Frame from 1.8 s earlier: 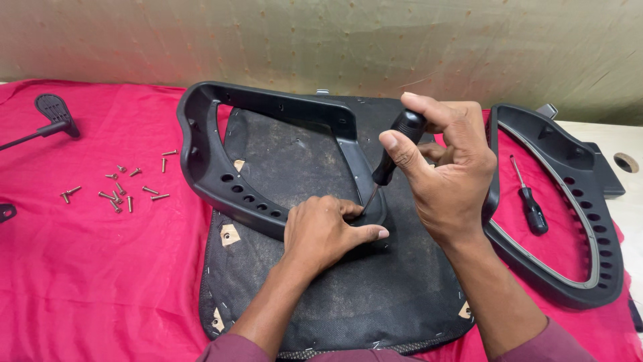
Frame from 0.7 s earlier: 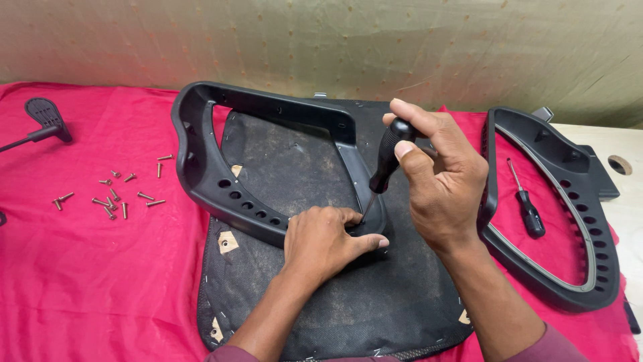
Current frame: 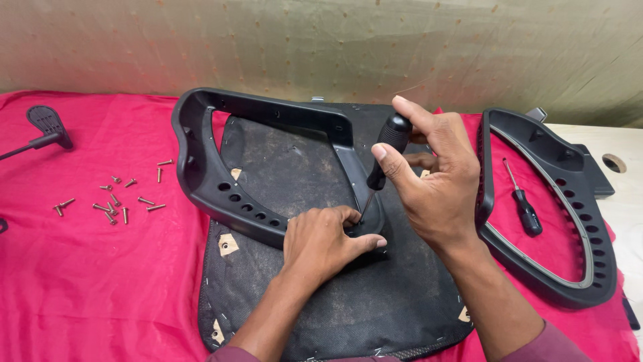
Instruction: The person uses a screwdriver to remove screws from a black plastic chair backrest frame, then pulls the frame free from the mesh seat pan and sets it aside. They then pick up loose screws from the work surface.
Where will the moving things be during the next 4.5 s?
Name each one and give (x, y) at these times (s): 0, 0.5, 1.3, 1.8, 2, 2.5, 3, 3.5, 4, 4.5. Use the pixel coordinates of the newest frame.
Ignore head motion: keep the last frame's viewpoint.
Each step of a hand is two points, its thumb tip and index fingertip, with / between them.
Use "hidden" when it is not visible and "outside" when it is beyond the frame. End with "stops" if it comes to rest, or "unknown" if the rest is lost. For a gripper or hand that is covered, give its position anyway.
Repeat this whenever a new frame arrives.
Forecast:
large black-handled screwdriver: (383, 164) (392, 160) (390, 167) (380, 176) (381, 176) (383, 174) (388, 174) (405, 160) (391, 163) (380, 173)
left hand: (383, 246)/(354, 220) (380, 243)/(354, 221) (377, 254)/(354, 222) (377, 259)/(354, 225) (378, 258)/(355, 225) (379, 256)/(354, 222) (379, 258)/(356, 222) (379, 257)/(354, 230) (368, 257)/(338, 234) (369, 233)/(353, 239)
right hand: (377, 150)/(394, 104) (397, 141)/(423, 93) (403, 146)/(426, 106) (383, 148)/(395, 118) (389, 145)/(393, 121) (383, 149)/(396, 112) (388, 153)/(410, 106) (412, 140)/(449, 86) (396, 144)/(423, 105) (383, 160)/(400, 120)

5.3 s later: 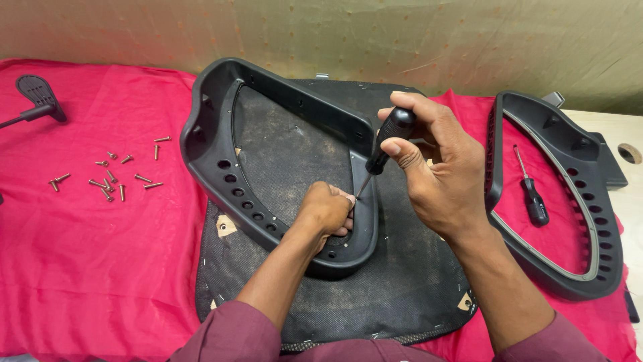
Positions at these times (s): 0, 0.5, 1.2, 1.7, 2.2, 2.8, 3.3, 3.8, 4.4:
right hand: (382, 143)/(396, 98) (387, 146)/(396, 103) (391, 154)/(390, 113) (379, 130)/(386, 91) (386, 124)/(387, 94) (368, 134)/(384, 99) (370, 127)/(381, 93) (382, 123)/(382, 88) (380, 124)/(389, 97)

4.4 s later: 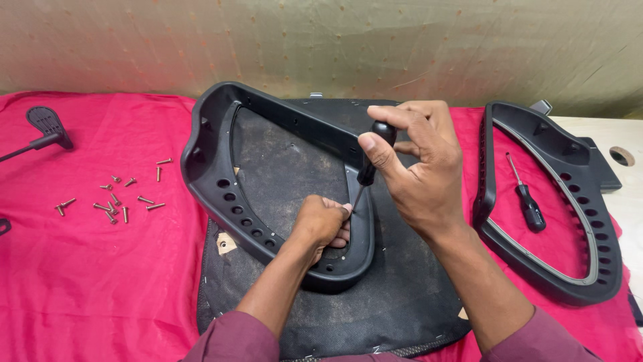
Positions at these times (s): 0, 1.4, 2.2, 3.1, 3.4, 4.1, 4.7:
black plastic chair frame: (215, 189) (215, 189) (217, 189) (216, 188) (216, 187) (222, 177) (222, 179)
large black-handled screwdriver: (369, 167) (374, 165) (371, 169) (374, 164) (380, 159) (397, 151) (382, 165)
left hand: (348, 206)/(350, 217) (345, 215)/(349, 218) (347, 214)/(352, 219) (349, 212)/(352, 217) (350, 210)/(351, 217) (342, 245)/(338, 253) (340, 245)/(337, 232)
right hand: (367, 139)/(374, 114) (389, 145)/(386, 113) (368, 148)/(376, 115) (371, 148)/(383, 105) (379, 144)/(395, 99) (405, 134)/(434, 90) (384, 152)/(405, 113)

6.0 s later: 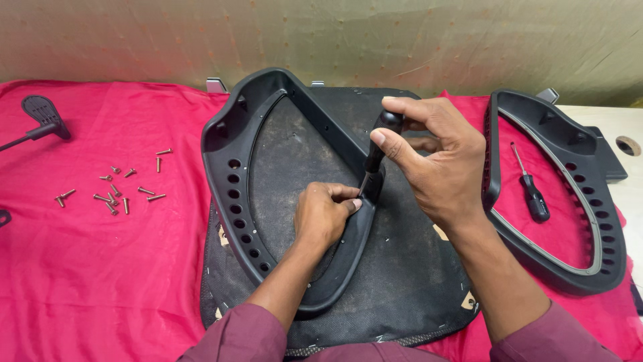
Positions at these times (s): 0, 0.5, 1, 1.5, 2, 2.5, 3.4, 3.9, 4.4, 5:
right hand: (378, 137)/(387, 105) (385, 126)/(385, 95) (387, 121)/(385, 97) (386, 121)/(395, 101) (379, 114)/(391, 90) (387, 113)/(393, 86) (382, 116)/(389, 93) (373, 125)/(383, 99) (382, 123)/(390, 94) (380, 126)/(389, 100)

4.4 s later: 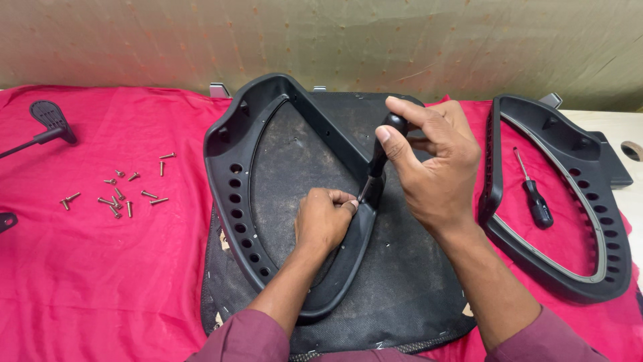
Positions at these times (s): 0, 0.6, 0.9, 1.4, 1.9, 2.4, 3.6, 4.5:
black plastic chair frame: (225, 174) (226, 175) (226, 175) (224, 173) (224, 175) (230, 169) (240, 165) (238, 156)
large black-handled screwdriver: (379, 158) (380, 160) (380, 159) (395, 156) (429, 148) (389, 179) (418, 184) (418, 184)
curved grey metal strip: hidden hidden hidden hidden hidden hidden (328, 282) (278, 186)
left hand: (354, 204)/(354, 200) (354, 203)/(355, 203) (354, 202)/(354, 202) (351, 203)/(351, 201) (350, 202)/(349, 203) (255, 197)/(217, 157) (268, 193)/(231, 196) (268, 182)/(226, 185)
right hand: (382, 129)/(390, 101) (380, 132)/(389, 107) (380, 131)/(388, 103) (412, 131)/(429, 97) (453, 141)/(482, 140) (400, 185)/(412, 182) (274, 229)/(281, 233) (290, 233)/(300, 225)

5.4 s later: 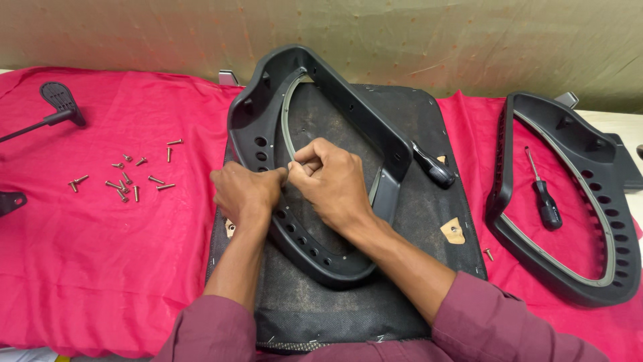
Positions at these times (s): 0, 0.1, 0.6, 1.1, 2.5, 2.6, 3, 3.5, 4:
black plastic chair frame: (251, 149) (252, 149) (254, 152) (253, 150) (249, 155) (250, 154) (277, 150) (344, 124) (507, 121)
curved grey metal strip: (290, 150) (292, 149) (307, 146) (277, 177) (282, 205) (282, 205) (304, 201) (366, 186) (519, 186)
left hand: (284, 174)/(244, 177) (286, 172)/(247, 179) (287, 181)/(247, 180) (269, 160)/(237, 168) (282, 174)/(220, 177) (283, 177)/(221, 180) (308, 180)/(251, 172) (371, 154)/(321, 137) (533, 150)/(474, 125)
right hand: (292, 163)/(297, 159) (294, 164)/(299, 163) (313, 169)/(321, 166) (282, 202)/(291, 197) (361, 221)/(381, 237) (362, 226)/(381, 242) (389, 238)/(410, 262) (447, 227)/(452, 230) (605, 236)/(595, 246)

